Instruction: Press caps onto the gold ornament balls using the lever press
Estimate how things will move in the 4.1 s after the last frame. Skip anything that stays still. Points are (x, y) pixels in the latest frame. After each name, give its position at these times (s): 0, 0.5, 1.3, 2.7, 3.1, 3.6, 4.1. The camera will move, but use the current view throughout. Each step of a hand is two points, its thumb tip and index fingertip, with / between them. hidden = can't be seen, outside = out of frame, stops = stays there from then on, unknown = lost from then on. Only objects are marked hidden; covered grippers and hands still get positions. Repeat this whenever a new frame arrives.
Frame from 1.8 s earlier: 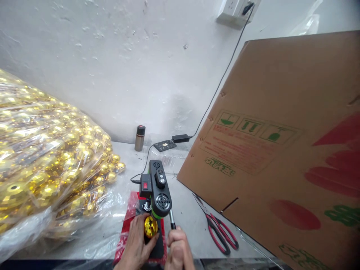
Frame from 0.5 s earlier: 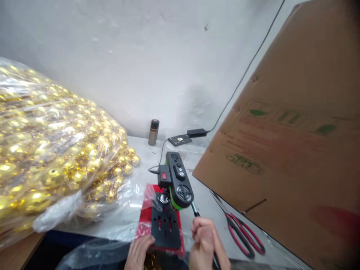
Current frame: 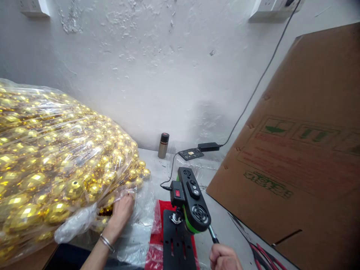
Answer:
press lever with black grip: (222, 256) (221, 252) (228, 257) (218, 257) (216, 260) stops
gold ornament ball: hidden (135, 218) (167, 238) (178, 245) stops
left hand: (128, 197)/(133, 197) (139, 219)/(133, 208) (170, 242)/(165, 225) (177, 254)/(177, 236) stops

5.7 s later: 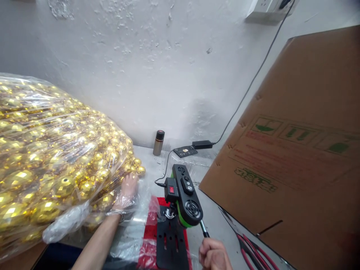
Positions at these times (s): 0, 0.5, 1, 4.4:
press lever with black grip: hidden (212, 243) (216, 249) (212, 242)
gold ornament ball: hidden (135, 222) (165, 234) hidden
left hand: (139, 178)/(137, 175) (138, 220)/(136, 212) (167, 239)/(161, 221) (131, 227)/(129, 215)

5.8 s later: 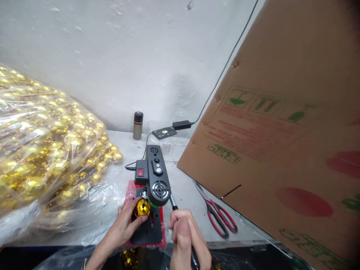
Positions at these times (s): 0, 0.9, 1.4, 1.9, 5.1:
gold ornament ball: (142, 208) (148, 213) (149, 215) (149, 215) hidden
left hand: (142, 215)/(140, 199) (148, 221)/(147, 204) (148, 221)/(148, 206) (149, 222)/(148, 206) (112, 208)/(112, 197)
right hand: (182, 216)/(166, 239) (179, 221)/(163, 241) (176, 236)/(161, 249) (178, 233)/(163, 250) (178, 218)/(170, 241)

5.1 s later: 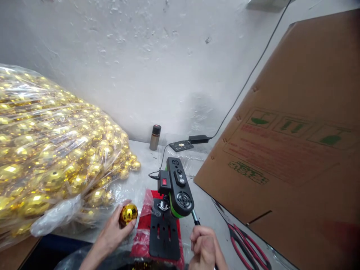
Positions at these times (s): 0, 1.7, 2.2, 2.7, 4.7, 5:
press lever with black grip: (200, 232) hidden hidden (195, 238) (202, 237) (202, 238)
gold ornament ball: (129, 214) (164, 230) (165, 229) (165, 229) hidden hidden
gold ornament ball: hidden (141, 178) (141, 178) (141, 178) (154, 221) (166, 220)
left hand: (131, 214)/(130, 204) (163, 235)/(163, 222) (162, 235)/(163, 221) (163, 235)/(164, 218) (145, 215)/(146, 210) (158, 222)/(153, 211)

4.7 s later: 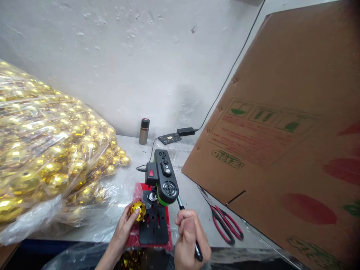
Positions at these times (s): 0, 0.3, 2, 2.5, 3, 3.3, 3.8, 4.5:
gold ornament ball: (138, 211) (150, 209) (156, 207) (155, 209) (156, 212) (150, 234) hidden hidden
left hand: (135, 207)/(136, 202) (148, 212)/(143, 203) (157, 225)/(154, 209) (157, 223)/(154, 208) (156, 220)/(153, 205) (149, 239)/(149, 222) (111, 191)/(111, 193) (141, 210)/(137, 203)

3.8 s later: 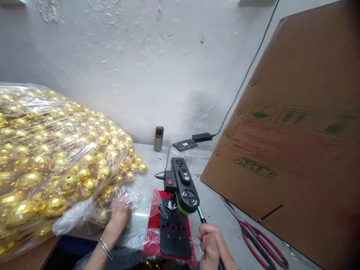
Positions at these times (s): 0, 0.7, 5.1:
left hand: (131, 198)/(130, 200) (160, 219)/(155, 212) (173, 258)/(172, 244)

